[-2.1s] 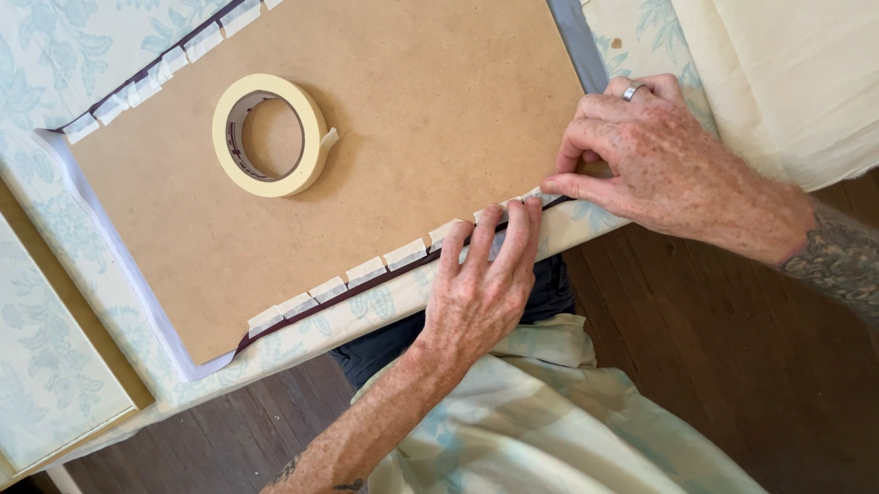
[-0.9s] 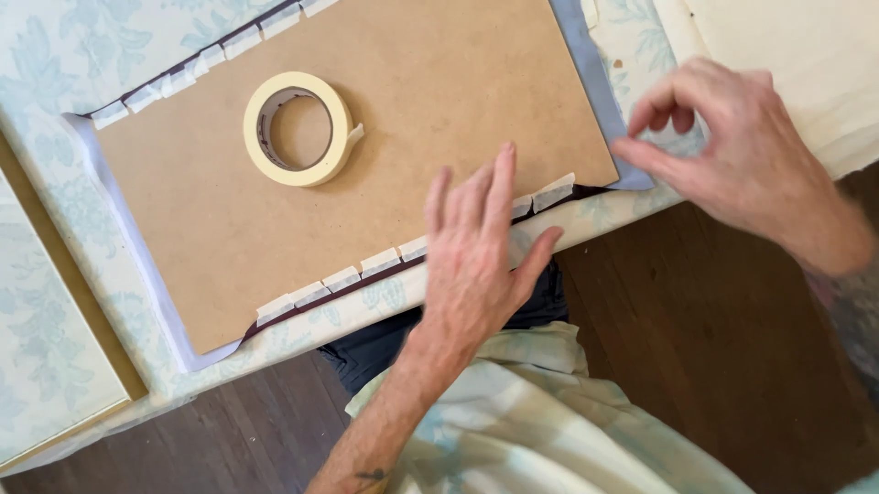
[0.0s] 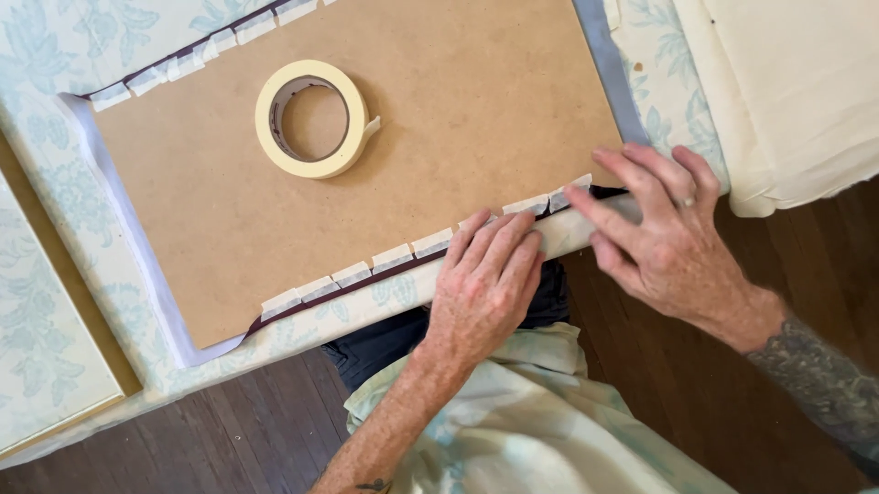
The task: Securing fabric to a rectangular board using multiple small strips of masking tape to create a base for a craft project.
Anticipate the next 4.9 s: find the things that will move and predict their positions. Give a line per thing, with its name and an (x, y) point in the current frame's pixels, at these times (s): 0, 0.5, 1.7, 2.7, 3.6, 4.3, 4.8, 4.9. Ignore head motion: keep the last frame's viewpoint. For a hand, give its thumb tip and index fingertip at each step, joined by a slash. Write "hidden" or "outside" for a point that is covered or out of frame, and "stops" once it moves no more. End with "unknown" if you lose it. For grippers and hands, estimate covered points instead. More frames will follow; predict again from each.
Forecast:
roll of cream masking tape: (312, 118) (312, 118) (416, 156) (438, 115) (404, 118) stops
small strip of masking tape: hidden hidden hidden (458, 152) (639, 221) (614, 162) (661, 138) (659, 132)
dark purple fabric with pale underside: (394, 270) (394, 270) (394, 270) (394, 270) (394, 270) (394, 270) (462, 244) (463, 244)
left hand: (539, 246)/(536, 238) (387, 201)/(368, 157) (451, 212)/(446, 164) (446, 139)/(459, 147) (642, 253)/(634, 212) (585, 204)/(589, 134) (613, 187)/(646, 96) (613, 182)/(640, 88)
right hand: (597, 227)/(573, 184) (600, 174)/(575, 145) (469, 174)/(471, 121) (465, 174)/(473, 148) (645, 238)/(652, 218) (659, 198)/(662, 170) (666, 165)/(674, 160) (667, 168)/(671, 160)

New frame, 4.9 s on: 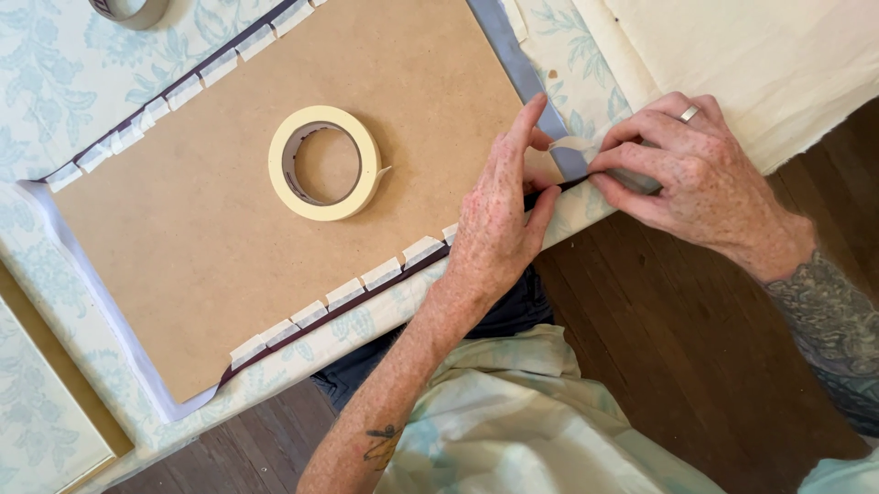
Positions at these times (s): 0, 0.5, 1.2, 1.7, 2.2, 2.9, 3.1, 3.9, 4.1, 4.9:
small strip of masking tape: (570, 143) (567, 135) (567, 203) (568, 187) (569, 157) (563, 202) (548, 197) (545, 192) (544, 193) (541, 185)
left hand: (540, 195)/(538, 106) (545, 192)/(530, 107) (580, 251)/(600, 233) (570, 238)/(564, 205) (570, 235)/(543, 173) (515, 226)/(550, 147) (523, 234)/(542, 146) (530, 197)/(525, 158) (529, 196)/(519, 155) (531, 198)/(519, 153)
right hand: (594, 173)/(595, 165) (572, 176)/(588, 169) (572, 178)/(581, 170) (613, 185)/(591, 165) (587, 183)/(584, 131) (573, 195)/(566, 184) (563, 190)/(564, 182) (556, 187)/(560, 179) (552, 185)/(564, 177) (544, 188)/(560, 178)

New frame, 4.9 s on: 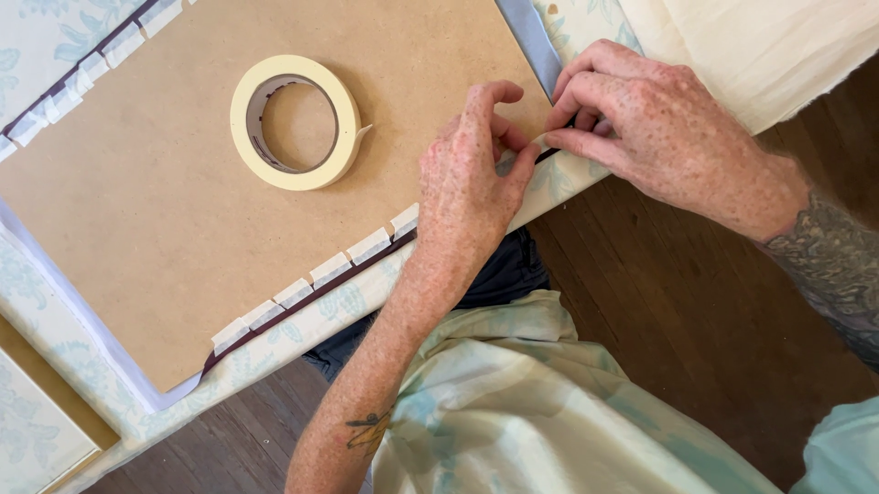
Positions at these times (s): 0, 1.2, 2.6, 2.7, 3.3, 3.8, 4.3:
left hand: (533, 155)/(520, 103) (527, 162)/(536, 102) (527, 148)/(523, 153) (526, 146)/(520, 152) (526, 143)/(512, 152) stops

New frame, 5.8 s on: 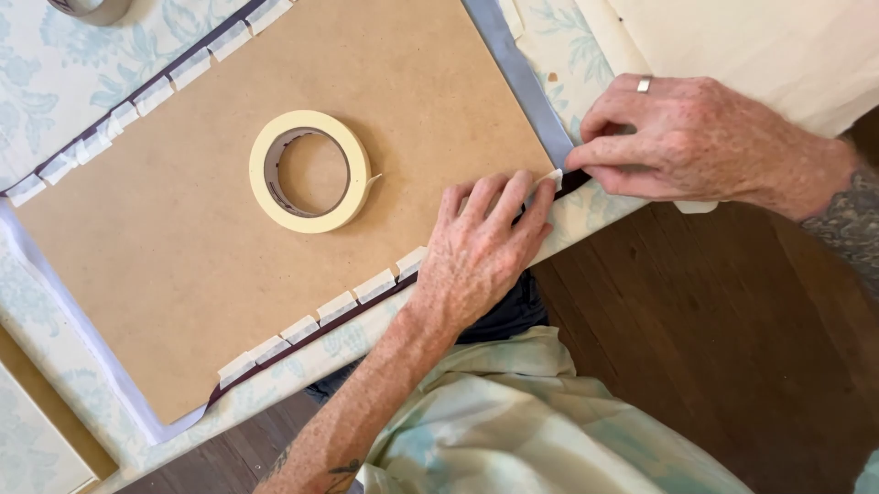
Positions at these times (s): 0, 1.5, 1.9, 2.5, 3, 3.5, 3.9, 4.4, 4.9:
roll of cream masking tape: (309, 172) (309, 172) (309, 172) (300, 167) (260, 189) (277, 147) (259, 204) stops
small strip of masking tape: (549, 180) (533, 187) (533, 187) (533, 187) (533, 187) hidden hidden hidden hidden
small strip of masking tape: hidden hidden hidden hidden (351, 195) (341, 230) (257, 368) (161, 426) (102, 481)
dark purple fabric with pale underside: (378, 298) (340, 315) (340, 315) (340, 315) (340, 315) (340, 315) (340, 315) (382, 300) (361, 315)
left hand: (541, 217)/(548, 179) (526, 279)/(501, 224) (453, 296)/(439, 271) (329, 214)/(348, 184) (320, 211)/(322, 198) (349, 164)/(348, 157) (104, 359)/(80, 336) (177, 448)/(153, 457) (121, 467)/(129, 461)
right hand: (591, 167)/(573, 157) (557, 208)/(524, 193) (550, 220)/(523, 203) (382, 193)/(380, 172) (363, 203)/(359, 179) (338, 222)/(344, 219) (273, 376)/(235, 348) (167, 429)/(158, 421) (139, 469)/(98, 488)

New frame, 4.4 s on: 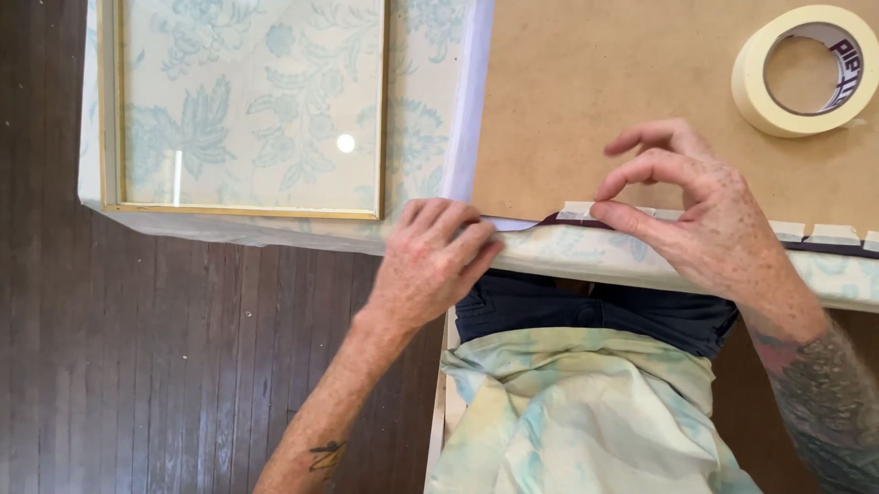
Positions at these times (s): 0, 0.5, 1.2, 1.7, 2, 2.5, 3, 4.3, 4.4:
small strip of masking tape: (595, 209) (482, 217) (515, 163) (525, 145) (563, 196) (525, 216) (525, 217) (518, 208) (521, 206)
dark purple fabric with pale underside: (797, 246) (778, 245) (780, 243) (783, 244) (780, 244) (772, 244) stops
left hand: (502, 240)/(488, 231) (441, 220)/(454, 220) (496, 224)/(483, 219) (498, 212)/(492, 213) (493, 210)/(485, 214) (488, 209)/(483, 213) (483, 209)/(478, 212) stops
right hand: (596, 216)/(602, 203) (520, 231)/(485, 221) (522, 218)/(533, 163) (523, 220)/(543, 148) (584, 205)/(590, 188) (530, 221)/(541, 198) (528, 221)/(551, 203) (513, 215)/(531, 191) (509, 217)/(525, 187)

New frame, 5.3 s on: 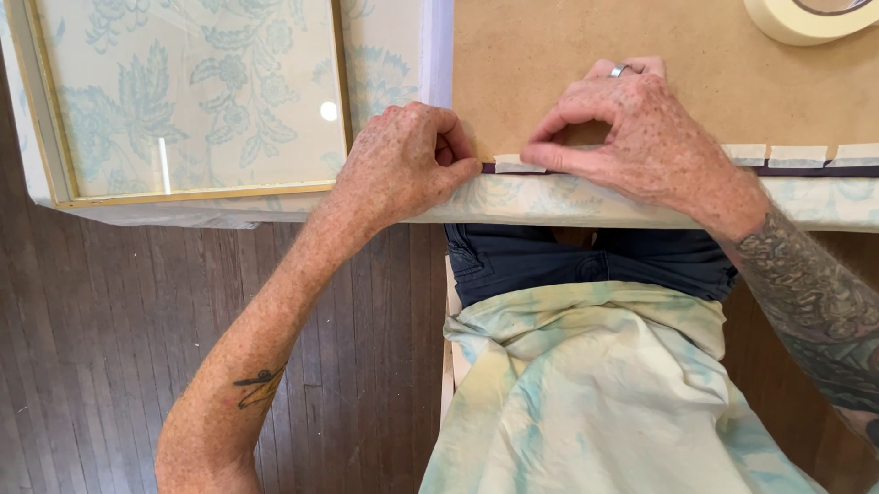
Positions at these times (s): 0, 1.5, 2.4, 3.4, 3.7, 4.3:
dark purple fabric with pale underside: (797, 172) (799, 173) (810, 176) (861, 177) stops
left hand: (466, 166)/(465, 171) (471, 167)/(463, 172) (505, 166)/(494, 170) (497, 152)/(488, 152) (497, 151)/(487, 150) (504, 160)/(486, 158)
right hand: (527, 159)/(541, 155) (488, 168)/(522, 116) (555, 176)/(542, 151) (531, 157)/(548, 159) (531, 168)/(552, 163) (529, 172)/(556, 164)

